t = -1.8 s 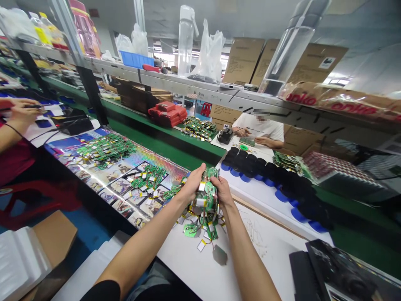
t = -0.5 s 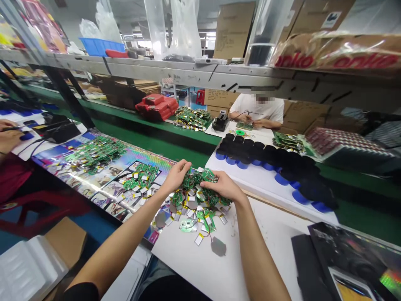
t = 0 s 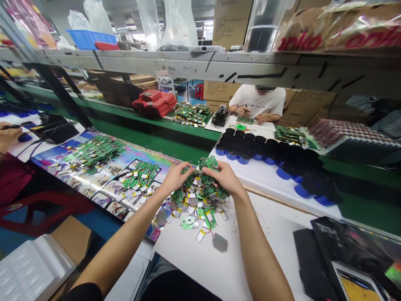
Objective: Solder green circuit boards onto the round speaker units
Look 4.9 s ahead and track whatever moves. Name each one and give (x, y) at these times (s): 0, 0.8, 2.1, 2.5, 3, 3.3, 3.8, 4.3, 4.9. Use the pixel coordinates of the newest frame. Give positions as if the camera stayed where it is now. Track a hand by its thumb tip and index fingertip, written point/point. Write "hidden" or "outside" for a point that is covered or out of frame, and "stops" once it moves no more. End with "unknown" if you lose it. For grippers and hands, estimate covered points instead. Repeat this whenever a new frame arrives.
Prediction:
bunch of green circuit boards with batteries: (202, 177) (199, 175) (200, 179) (198, 181) (189, 186) (189, 186) hidden hidden hidden
bunch of green circuit boards with batteries: (140, 176) (140, 176) (140, 176) (140, 176) (140, 176) (141, 175) (169, 160) (199, 166) (207, 161)
left hand: (196, 170)/(193, 170) (188, 154)/(188, 165) (198, 159)/(198, 168) (195, 158)/(194, 174) (168, 162)/(164, 167) (149, 169)/(136, 168) (168, 154)/(164, 152) (197, 149)/(198, 158) (203, 149)/(197, 164)
right hand: (200, 169)/(205, 172) (199, 161)/(201, 162) (199, 160)/(201, 165) (195, 161)/(200, 167) (200, 175)/(203, 176) (205, 169)/(205, 169) (187, 165)/(185, 165) (213, 151)/(203, 163) (216, 153)/(210, 165)

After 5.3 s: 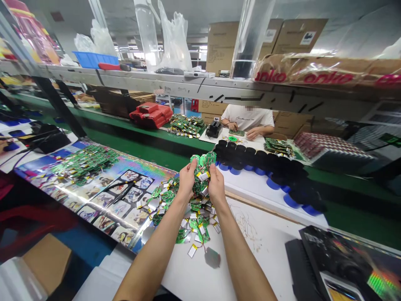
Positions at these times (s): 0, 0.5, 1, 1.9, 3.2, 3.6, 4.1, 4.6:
bunch of green circuit boards with batteries: (202, 170) (203, 171) (203, 171) (193, 181) (184, 184) hidden hidden hidden
green circuit board with battery: hidden hidden hidden hidden (190, 166) (193, 164) (199, 161) (197, 165)
left hand: (197, 156)/(196, 169) (191, 158)/(191, 172) (193, 161)/(196, 173) (190, 178)/(188, 181) (182, 172)/(186, 174) (191, 169)/(192, 172) (195, 164)/(193, 168) (193, 166)/(191, 171)
right hand: (212, 163)/(201, 166) (221, 165)/(213, 173) (215, 169)/(208, 179) (203, 167)/(202, 178) (192, 169)/(191, 178) (192, 170)/(193, 169) (195, 167)/(197, 170) (194, 169)/(195, 174)

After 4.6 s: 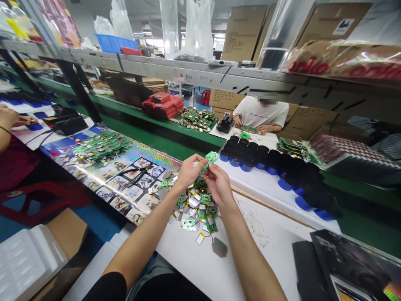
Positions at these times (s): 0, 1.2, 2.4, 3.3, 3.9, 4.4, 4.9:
green circuit board with battery: (211, 158) (243, 181) (213, 225) (234, 260) (229, 268) stops
black soldering iron: hidden hidden outside outside outside (297, 221) (258, 168)
round blue and black speaker unit: hidden hidden hidden hidden hidden (283, 160) (252, 161)
left hand: (207, 159)/(204, 164) (171, 218)/(170, 196) (220, 217)/(217, 216) (235, 278)/(239, 263) (228, 259)/(230, 264) (228, 258)/(230, 263) (227, 254)/(228, 259)
right hand: (208, 161)/(209, 167) (245, 168)/(246, 182) (245, 277)/(235, 266) outside unknown

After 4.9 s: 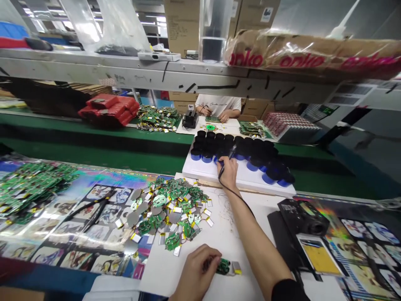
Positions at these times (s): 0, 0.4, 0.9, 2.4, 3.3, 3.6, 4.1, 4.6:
green circuit board with battery: (223, 267) (204, 239) (232, 234) (228, 252) (226, 247) (225, 249) (225, 248) (224, 246)
black soldering iron: (228, 159) (253, 243) (274, 253) (245, 251) (249, 245) (246, 236) (247, 240) (243, 244)
round blue and black speaker unit: (221, 156) (228, 230) (227, 262) (225, 244) (224, 241) stops
left hand: (218, 257)/(221, 259) (199, 240)/(199, 232) (227, 233)/(222, 227) (222, 254)/(223, 251) (221, 243)/(222, 243) (224, 246)/(225, 245) (222, 243)/(225, 243) (218, 248)/(221, 251)
right hand: (219, 163)/(218, 161) (232, 244)/(230, 244) (234, 259)/(253, 255) (232, 267)/(231, 254) (232, 258)/(236, 254) (230, 246)/(232, 246) (229, 245)/(230, 242) (227, 260)/(228, 254)

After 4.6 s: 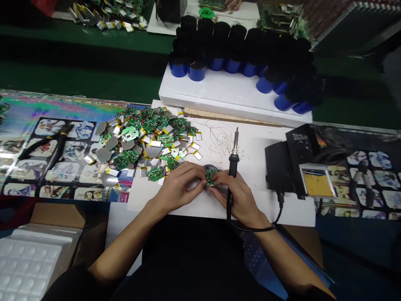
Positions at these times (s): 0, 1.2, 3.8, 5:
black soldering iron: (232, 174) (232, 177) hidden (242, 175)
left hand: (204, 179)/(206, 182) (204, 178)/(206, 179) (260, 211)/(285, 202) (207, 178)/(212, 175)

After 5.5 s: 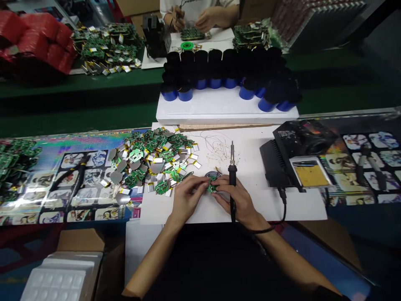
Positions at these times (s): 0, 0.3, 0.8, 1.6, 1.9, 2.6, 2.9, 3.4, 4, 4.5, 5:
black soldering iron: (232, 182) (234, 182) (238, 175) (255, 180) (266, 181) (270, 193) (266, 196) (261, 195) stops
left hand: (207, 184)/(208, 179) (205, 181)/(205, 180) (210, 185)/(213, 183) (206, 186)/(208, 188) stops
right hand: (214, 194)/(214, 189) (217, 193)/(215, 189) (218, 184)/(218, 180) (250, 185)/(238, 176) (260, 182)/(258, 169) (258, 190)/(260, 188) (251, 194)/(253, 190) (246, 193)/(247, 190) stops

